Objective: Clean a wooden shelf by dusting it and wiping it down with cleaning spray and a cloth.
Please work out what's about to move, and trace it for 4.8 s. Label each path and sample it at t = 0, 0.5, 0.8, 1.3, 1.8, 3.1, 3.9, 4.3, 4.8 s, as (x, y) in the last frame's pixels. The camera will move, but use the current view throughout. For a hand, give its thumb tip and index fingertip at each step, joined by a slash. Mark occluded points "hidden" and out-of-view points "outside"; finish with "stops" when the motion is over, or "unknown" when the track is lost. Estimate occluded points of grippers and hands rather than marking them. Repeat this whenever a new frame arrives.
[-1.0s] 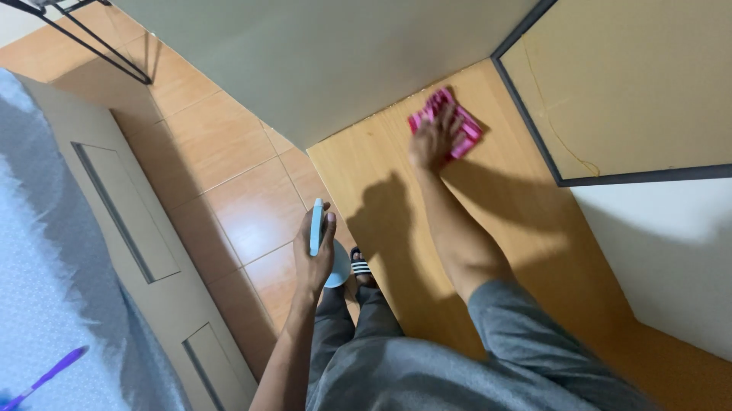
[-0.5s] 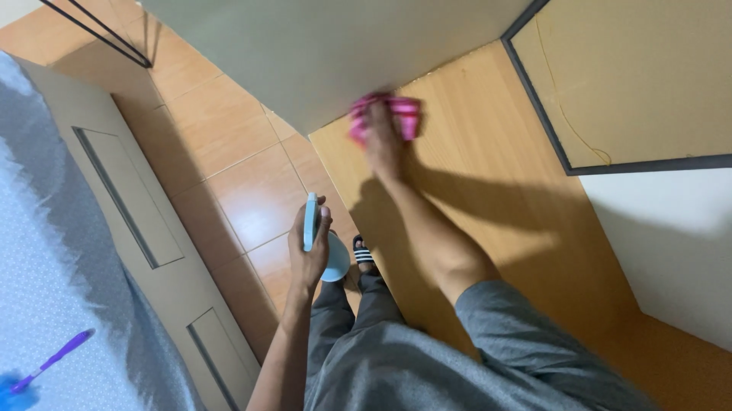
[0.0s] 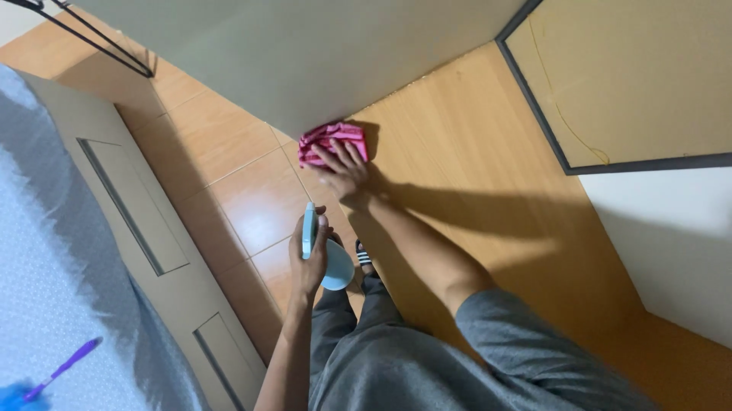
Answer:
pink striped cloth: (333, 145) (449, 102) (485, 165) (482, 82) (556, 258) (515, 344) (443, 155) (440, 86) (473, 137)
light blue spray bottle: (326, 251) (356, 193) (368, 167) (379, 176) (413, 195) (437, 224) (394, 133) (383, 114) (430, 137)
left hand: (325, 219)/(327, 212) (358, 159)/(360, 152) (377, 145)/(374, 131) (392, 166)/(396, 144) (424, 192)/(435, 176) (448, 222)/(466, 201) (407, 128)/(415, 101) (396, 103)/(401, 79) (447, 127)/(455, 109)
right hand: (325, 169)/(309, 153) (428, 123)/(421, 105) (456, 180)/(466, 162) (447, 86)/(462, 62) (528, 240)/(555, 234) (502, 312)/(531, 321) (408, 146)/(423, 127) (406, 89)/(418, 63) (438, 132)/(458, 109)

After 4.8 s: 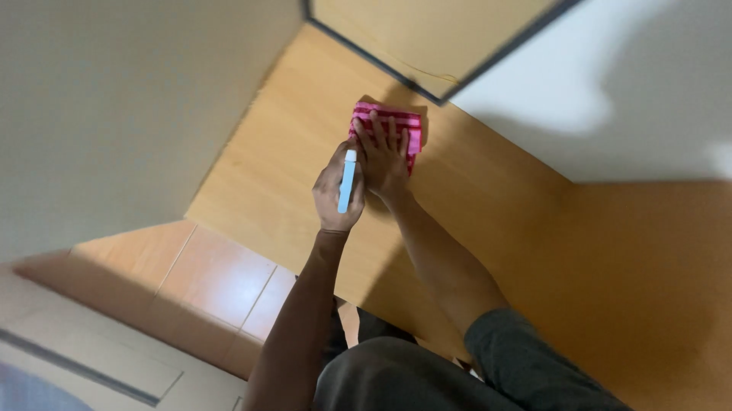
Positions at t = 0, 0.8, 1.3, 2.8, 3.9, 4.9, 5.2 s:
pink striped cloth: (387, 136) (520, 282) (540, 302) (363, 175) (283, 119) (198, 163) (283, 154)
light blue spray bottle: (347, 185) (503, 300) (482, 297) (304, 238) (212, 264) (210, 261) (248, 240)
left hand: (356, 165)/(351, 145) (519, 293)/(533, 276) (495, 286)/(512, 270) (306, 224)/(297, 201) (217, 248)/(187, 241) (215, 253)/(199, 249) (253, 224)/(238, 223)
right hand: (353, 152)/(356, 120) (482, 267)/(507, 249) (513, 285)/(536, 271) (351, 207)/(349, 189) (256, 149)/(249, 120) (201, 147)/(204, 144) (271, 155)/(270, 127)

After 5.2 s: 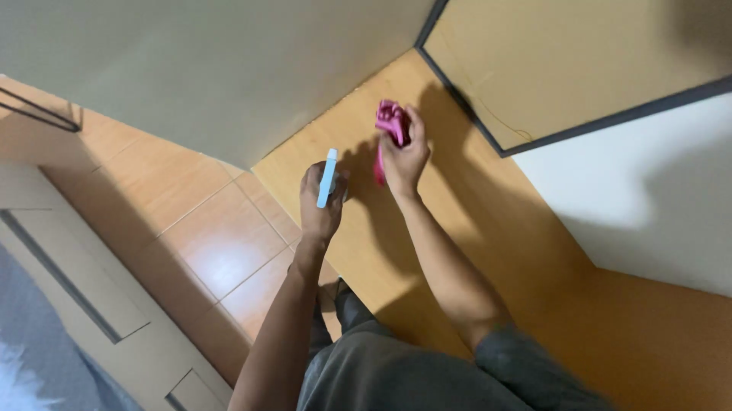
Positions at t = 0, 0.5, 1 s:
pink striped cloth: (390, 131) (435, 193) (429, 189)
light blue spray bottle: (331, 183) (405, 181) (398, 171)
left hand: (344, 171)/(330, 165) (425, 179)/(407, 166) (398, 197)/(366, 159)
right hand: (380, 127)/(395, 105) (406, 208)/(420, 182) (432, 184)/(431, 175)

